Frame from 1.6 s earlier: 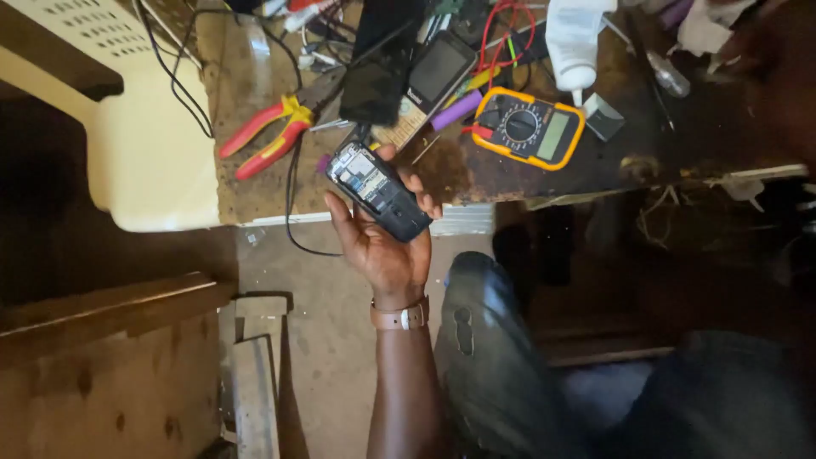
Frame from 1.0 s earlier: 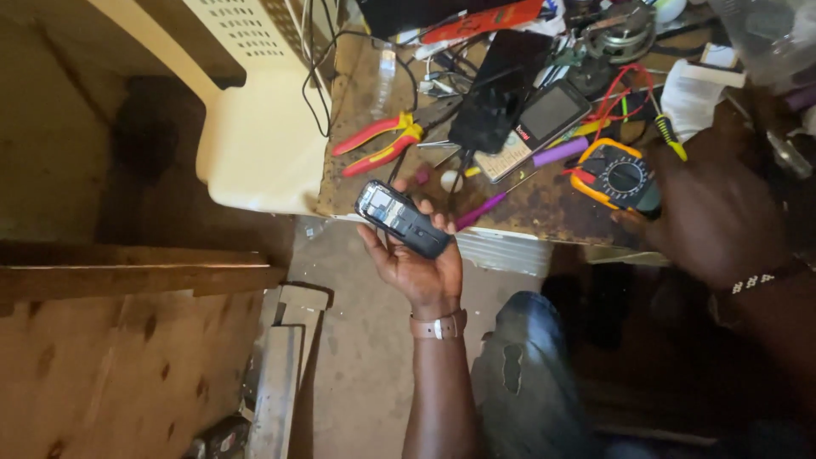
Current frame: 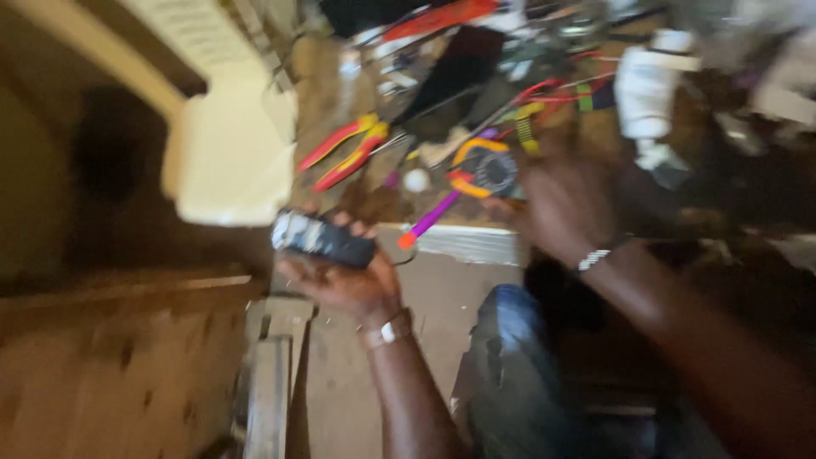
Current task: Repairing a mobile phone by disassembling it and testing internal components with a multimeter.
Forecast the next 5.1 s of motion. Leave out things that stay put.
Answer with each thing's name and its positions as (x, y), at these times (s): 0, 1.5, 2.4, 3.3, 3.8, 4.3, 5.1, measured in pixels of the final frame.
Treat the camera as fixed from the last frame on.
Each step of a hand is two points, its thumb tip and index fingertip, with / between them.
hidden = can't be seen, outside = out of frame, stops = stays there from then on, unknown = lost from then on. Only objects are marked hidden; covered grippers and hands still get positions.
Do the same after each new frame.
black keypad phone with open back: (324, 238) (336, 238) (335, 241) (381, 218) (411, 212) (405, 213) (401, 214)
orange multimeter: (488, 170) (444, 189) stops
purple screwdriver with orange cap: (430, 218) (436, 262) (650, 81) stops
yellow and black screwdriver: (527, 129) (453, 212) (569, 114) (566, 124) (527, 170) (513, 157) (513, 157)
left hand: (281, 266)/(309, 209) (304, 256)/(326, 206) (304, 254)/(322, 208) (362, 216)/(383, 179) (411, 211)/(418, 175) (404, 211)/(415, 177) (400, 213)/(411, 178)
right hand: (479, 205)/(514, 165) (456, 234)/(450, 228) (542, 192)/(551, 131) (559, 165)/(558, 140) (556, 178)/(550, 132) (602, 146)/(590, 118) (592, 153)/(577, 75)

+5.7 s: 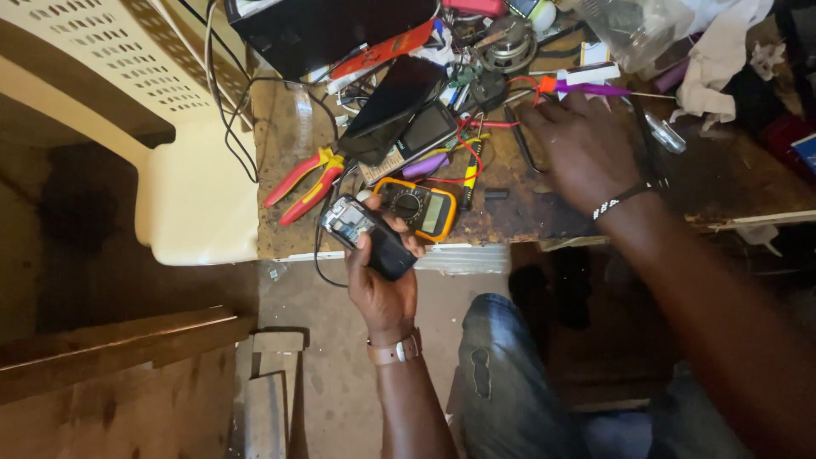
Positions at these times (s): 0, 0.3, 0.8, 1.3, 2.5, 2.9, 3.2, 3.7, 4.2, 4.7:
black keypad phone with open back: (369, 237) (419, 235) (454, 241) (446, 229) (441, 229) (435, 233) (437, 232) (438, 237) (474, 209) (470, 217)
black battery with green strip: hidden hidden hidden (471, 228) (402, 235) (403, 233) (407, 231) (425, 227) hidden hidden
left hand: (366, 237)/(378, 200) (388, 236)/(434, 199) (401, 237)/(477, 200) (411, 226)/(463, 187) (407, 225)/(438, 192) (399, 225)/(430, 182) (402, 224)/(431, 185) (401, 227)/(431, 195) (441, 234)/(456, 200) (450, 228)/(457, 217)
right hand: (538, 182)/(524, 114) (544, 163)/(530, 134) (571, 148)/(568, 118) (487, 223)/(474, 217) (431, 256)/(423, 240) (432, 260)/(411, 238) (448, 256)/(416, 238) (472, 275)/(409, 244) (477, 217)/(468, 207) (481, 223)/(486, 220)

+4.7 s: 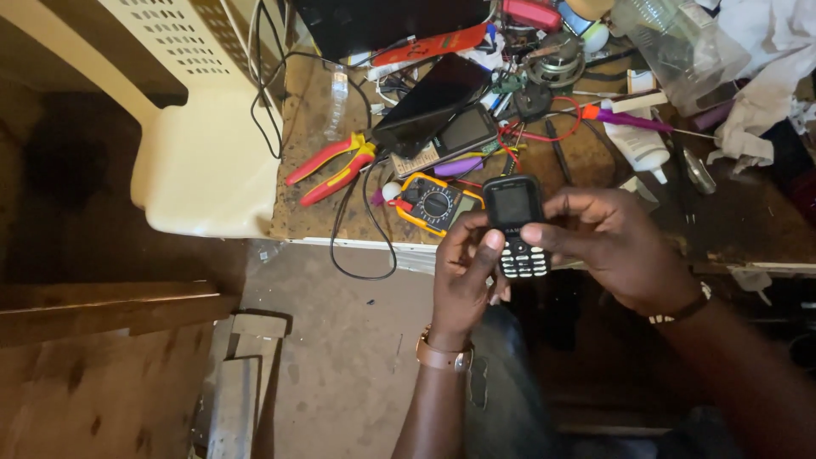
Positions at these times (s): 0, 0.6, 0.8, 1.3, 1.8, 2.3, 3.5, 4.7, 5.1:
black keypad phone with open back: (516, 227) (497, 220) (497, 220) (500, 222) (491, 222) (500, 215) (495, 217) (483, 216) (474, 231)
left hand: (497, 235)/(501, 225) (483, 231)/(478, 222) (484, 232)/(482, 223) (487, 235)/(484, 225) (473, 239)/(467, 228) (479, 234)/(476, 227) (478, 230)/(478, 223) (459, 227)/(461, 194) (455, 223)/(453, 187)
right hand: (528, 235)/(531, 232) (521, 242)/(507, 234) (521, 238)/(509, 236) (524, 237)/(512, 238) (527, 238)/(514, 223) (530, 231)/(522, 234) (528, 225)/(513, 211) (501, 237)/(495, 227) (506, 258)/(496, 213)

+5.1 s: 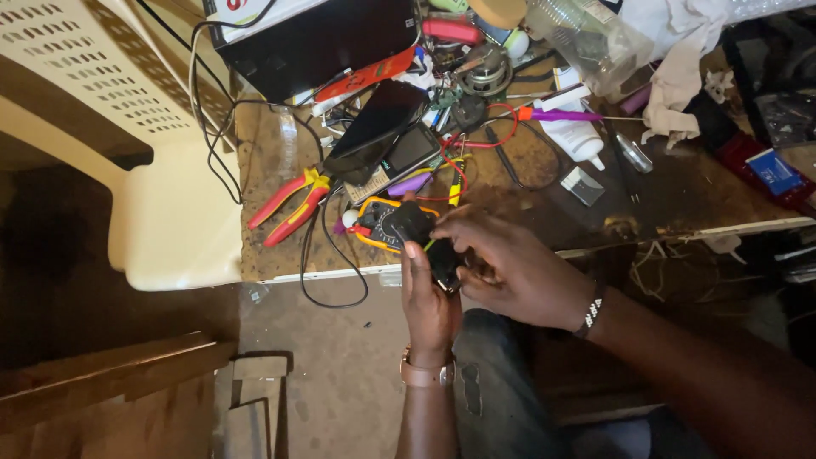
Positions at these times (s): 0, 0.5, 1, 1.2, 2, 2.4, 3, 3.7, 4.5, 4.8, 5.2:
black keypad phone with open back: (427, 246) (397, 248) (422, 252) (412, 255) (388, 255) (387, 256) (416, 259) (420, 259) (392, 254) stops
black battery with green strip: (440, 250) (486, 193) (479, 206) stops
left hand: (405, 242)/(402, 206) (370, 247)/(395, 201) (385, 253)/(417, 203) (374, 261)/(426, 227) (353, 258)/(388, 206) (352, 256)/(390, 205) (381, 261)/(423, 214) (380, 260)/(421, 208) (362, 252)/(410, 222) (360, 250)/(399, 203) (358, 248)/(396, 202)
right hand: (454, 269)/(436, 228) (492, 195)/(493, 173) (567, 204)/(595, 191) (531, 180)/(548, 176) (400, 144)/(358, 134) (397, 145)/(341, 134) (607, 209)/(611, 186) (522, 180)/(525, 163) (394, 157)/(346, 147) (400, 155)/(344, 143) (390, 146)/(348, 137)

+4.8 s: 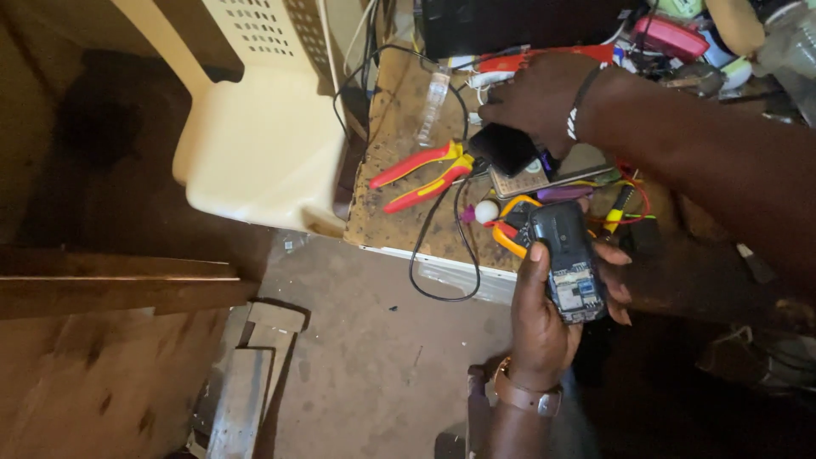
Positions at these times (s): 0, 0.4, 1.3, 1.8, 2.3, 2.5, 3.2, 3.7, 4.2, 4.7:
black touchscreen smartphone: (506, 147) (506, 147) (506, 147) (506, 147) (542, 100) (556, 82) (565, 79) (545, 91) (533, 118) (527, 115)
left hand: (536, 247)/(587, 206) (537, 244)/(587, 204) (532, 240)/(597, 227) (525, 245)/(573, 203) (521, 241)/(578, 212) (542, 247)/(582, 223) (552, 248)/(589, 219) (554, 244)/(591, 227) (541, 247)/(581, 241) (551, 251)/(615, 205)
right hand: (559, 149)/(498, 118) (553, 136)/(505, 112) (571, 106)/(492, 108) (558, 93)/(596, 75) (549, 92)/(568, 93) (570, 94)/(551, 80) (609, 75)/(529, 73) (591, 80)/(513, 83) (573, 122)/(555, 89) (626, 119)/(602, 123)

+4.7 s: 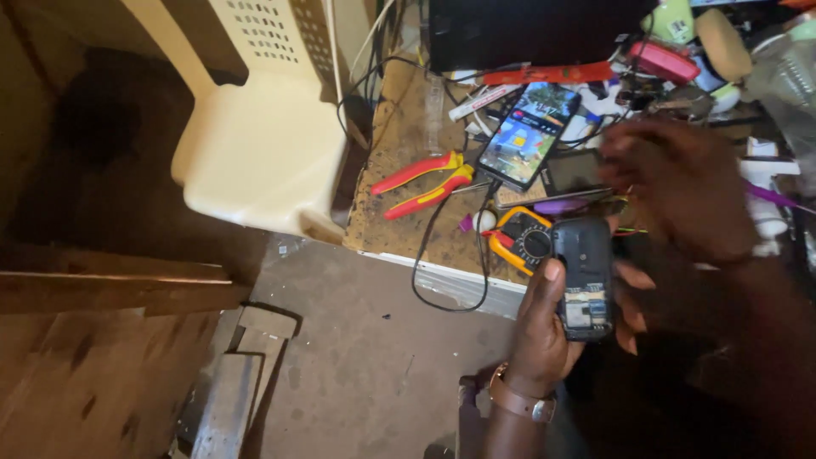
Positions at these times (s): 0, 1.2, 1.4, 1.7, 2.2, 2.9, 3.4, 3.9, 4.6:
black keypad phone with open back: (584, 278) (632, 297) (629, 297) (631, 297) (632, 295) (631, 296) (622, 291) (621, 290) (615, 286)
grey battery with white end: hidden (754, 286) (759, 293) (754, 324) (686, 317) (660, 325) (645, 314) (634, 313) (631, 317)
left hand: (555, 264)/(616, 223) (603, 276)/(653, 247) (600, 276)/(654, 245) (597, 273)/(658, 257) (589, 269)/(664, 279) (585, 267)/(647, 260) (587, 264)/(628, 246) (614, 269)/(633, 253) (636, 282)/(623, 236)
right hand: (628, 142)/(605, 145) (751, 307)/(780, 267) (749, 307)/(786, 277) (749, 334)/(755, 319) (693, 326)/(675, 285) (661, 336)/(655, 307) (648, 327)/(637, 288) (638, 327)/(625, 288) (644, 330)/(635, 317)

